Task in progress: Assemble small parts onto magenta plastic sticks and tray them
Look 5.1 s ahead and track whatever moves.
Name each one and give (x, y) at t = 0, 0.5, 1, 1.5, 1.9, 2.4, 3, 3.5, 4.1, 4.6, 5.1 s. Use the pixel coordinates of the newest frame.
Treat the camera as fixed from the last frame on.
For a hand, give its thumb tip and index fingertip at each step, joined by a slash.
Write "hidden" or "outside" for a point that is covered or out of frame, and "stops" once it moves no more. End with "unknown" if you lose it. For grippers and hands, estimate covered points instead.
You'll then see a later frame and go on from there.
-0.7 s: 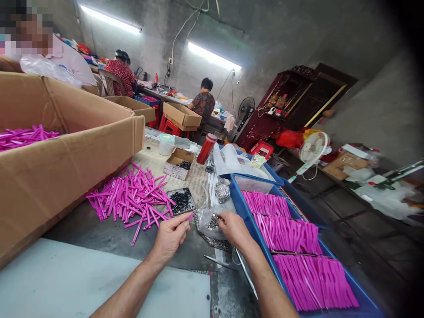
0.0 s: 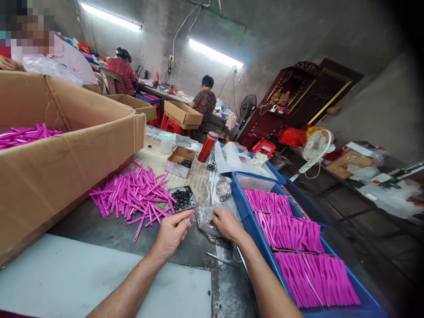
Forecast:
small silver metal part: hidden hidden hidden hidden (198, 222) (197, 217) (196, 215) (196, 215) (195, 213) (195, 214) hidden
right hand: (215, 216)/(213, 221) (194, 244)/(192, 251) (197, 242)/(193, 246) (197, 242)/(193, 245) (200, 224)/(200, 226) (199, 217)/(200, 222) (199, 216)/(196, 220) stops

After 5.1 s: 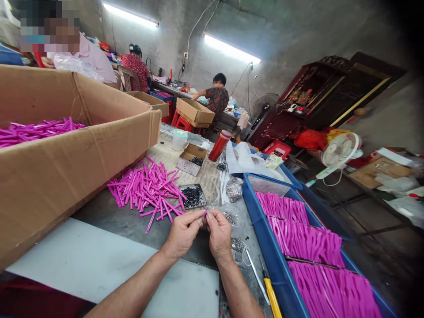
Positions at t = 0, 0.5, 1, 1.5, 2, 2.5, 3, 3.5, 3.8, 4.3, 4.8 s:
right hand: (208, 213)/(206, 219) (207, 213)/(207, 217) (207, 212)/(205, 217) (209, 213)/(205, 221) (211, 212)/(206, 219) (209, 217)/(206, 219) (212, 214)/(206, 220) (232, 210)/(227, 213) (227, 216)/(222, 221) (224, 219)/(219, 222) (218, 226)/(217, 233)

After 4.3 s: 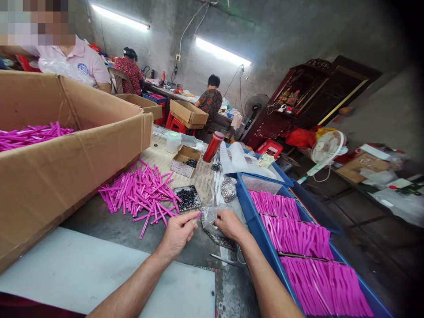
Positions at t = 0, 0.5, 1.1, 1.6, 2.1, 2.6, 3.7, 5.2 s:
small silver metal part: hidden hidden hidden hidden (200, 234) (205, 220) (204, 216) (204, 215)
right hand: (219, 220)/(215, 223) (213, 227)/(212, 234) (205, 244)/(202, 248) (201, 246)/(199, 252) (203, 237)/(201, 242) (209, 222)/(210, 227) (206, 220)/(205, 220) (205, 219)/(203, 222)

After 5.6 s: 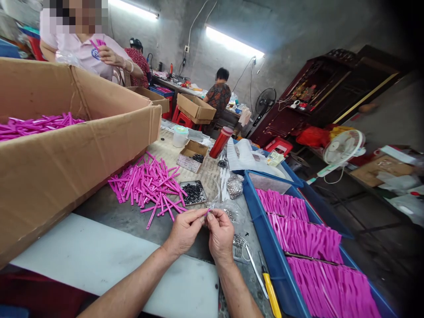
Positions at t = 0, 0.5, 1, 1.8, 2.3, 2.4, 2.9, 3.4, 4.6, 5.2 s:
right hand: (209, 214)/(210, 213) (213, 212)/(208, 219) (210, 214)/(209, 214) (213, 213)/(208, 216) (213, 212)/(209, 219) (212, 212)/(209, 218) (213, 211)/(210, 219) (212, 212)/(209, 217) (211, 212)/(210, 217) (213, 211)/(210, 221)

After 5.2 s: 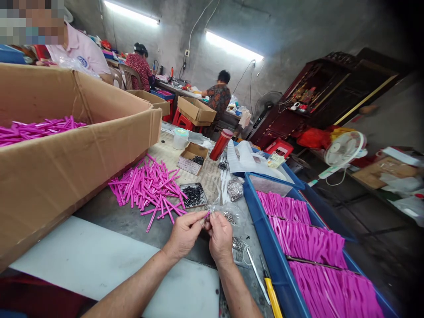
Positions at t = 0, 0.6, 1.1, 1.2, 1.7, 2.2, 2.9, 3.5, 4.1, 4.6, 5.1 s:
magenta plastic stick: (207, 216) (207, 215) (207, 215) (207, 215) (207, 215) (206, 216) (219, 224) (216, 207) (207, 210) stops
left hand: (203, 220)/(211, 212) (204, 220)/(212, 213) (204, 221)/(213, 214) (205, 220)/(212, 213) (204, 221)/(212, 214) (205, 222)/(212, 215) (218, 232)/(223, 223) (219, 216)/(218, 206) (202, 217)/(208, 210) stops
right hand: (213, 214)/(210, 224) (215, 214)/(210, 223) (214, 214)/(211, 225) (215, 214)/(211, 223) (212, 215)/(209, 223) (212, 215)/(209, 224) (225, 223)/(220, 228) (240, 217)/(234, 220) (229, 224)/(225, 224) (228, 217)/(222, 217) (228, 214)/(224, 220)

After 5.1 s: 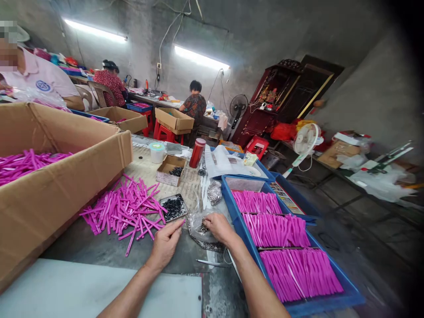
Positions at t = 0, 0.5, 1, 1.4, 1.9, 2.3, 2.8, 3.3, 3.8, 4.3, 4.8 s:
magenta plastic stick: (182, 223) (182, 223) (181, 222) (180, 222) (180, 222) (181, 222) (182, 223) (189, 228) (199, 236) (202, 238) (202, 238)
small silver metal part: hidden hidden hidden hidden hidden hidden hidden (196, 233) (201, 234) stops
left hand: (179, 230)/(185, 221) (179, 229)/(185, 220) (178, 228)/(184, 220) (177, 228)/(183, 219) (177, 228)/(183, 219) (177, 228)/(184, 220) (179, 230)/(185, 221) (188, 235)/(192, 226) (196, 243)/(203, 234) (198, 246)/(206, 236) (197, 247)/(206, 236)
right hand: (206, 222)/(204, 227) (211, 222)/(203, 222) (210, 221)/(203, 220) (194, 252)/(185, 252) (191, 249)/(188, 252) (192, 250)/(189, 255) (193, 251)/(189, 253) (197, 234)/(198, 236) (204, 235)/(204, 237) (207, 237)/(203, 243) (205, 239)/(202, 242)

